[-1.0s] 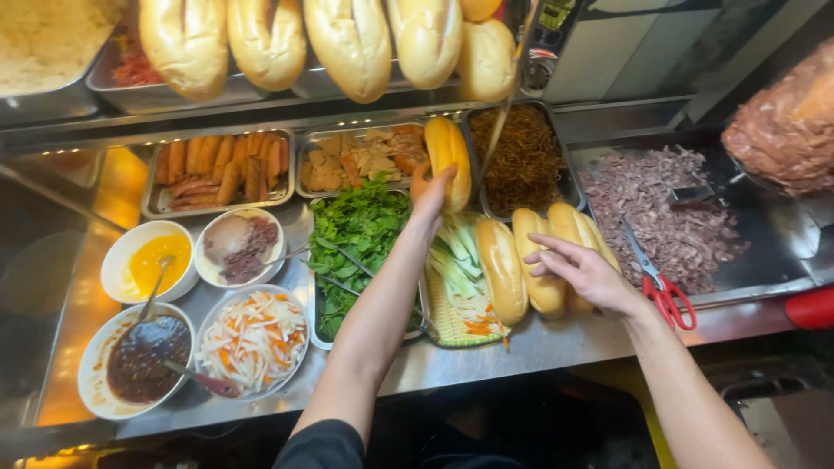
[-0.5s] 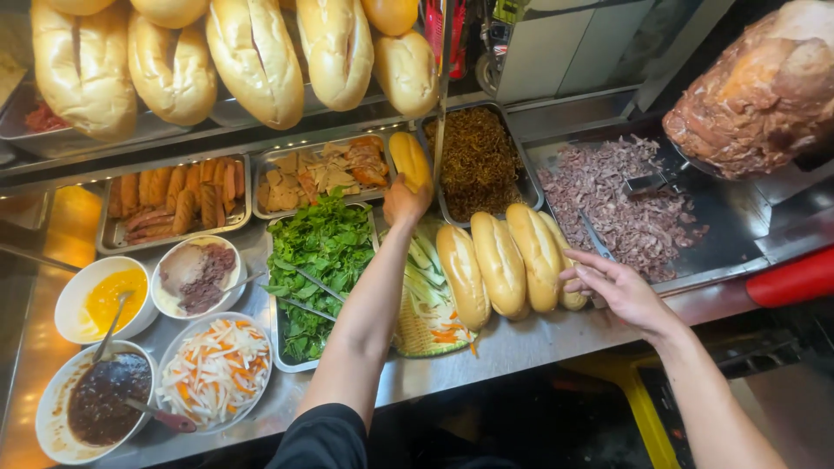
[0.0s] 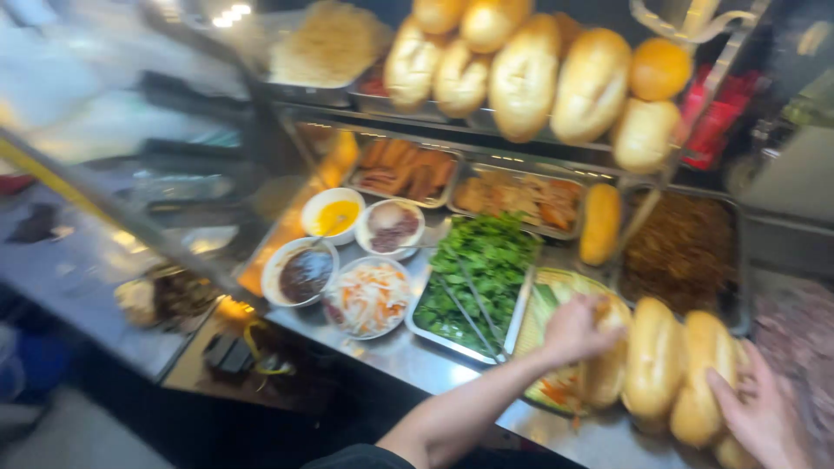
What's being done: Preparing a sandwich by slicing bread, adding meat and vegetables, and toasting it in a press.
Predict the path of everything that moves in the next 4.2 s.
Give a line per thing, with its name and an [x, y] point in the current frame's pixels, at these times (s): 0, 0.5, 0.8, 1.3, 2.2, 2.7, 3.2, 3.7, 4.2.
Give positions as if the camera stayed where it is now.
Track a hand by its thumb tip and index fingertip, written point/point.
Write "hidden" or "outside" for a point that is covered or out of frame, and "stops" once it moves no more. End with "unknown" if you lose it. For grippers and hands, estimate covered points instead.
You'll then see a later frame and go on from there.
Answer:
golden baguette roll: [606, 352] [602, 337] [582, 332] [543, 259] [547, 257] [527, 259] stops
golden baguette roll: [704, 378] [687, 366] [687, 368] [689, 368] [695, 350] [577, 265] [585, 236] [585, 243] [585, 243]
golden baguette roll: [653, 357] [642, 353] [631, 352] [599, 346] [599, 346] [599, 346] [599, 346] [606, 345] [625, 351]
pale baguette roll: hidden hidden [646, 372] [646, 372] [646, 372] [646, 372] [646, 372] [651, 365] [671, 369]
left hand: [625, 332]/[605, 301] [618, 389]/[581, 322] [590, 344]/[554, 304] [537, 274]/[523, 248] [535, 275]/[532, 247] [594, 309]/[556, 251] [597, 258]/[573, 243] [622, 364]/[588, 320] [634, 401]/[632, 356]
right hand: [701, 373]/[731, 344] [673, 371]/[707, 325] [677, 374]/[717, 332] [679, 375]/[720, 335] [690, 362]/[738, 326] [628, 329]/[637, 299] [700, 362]/[698, 343] [651, 387]/[676, 352] [666, 406]/[689, 372]

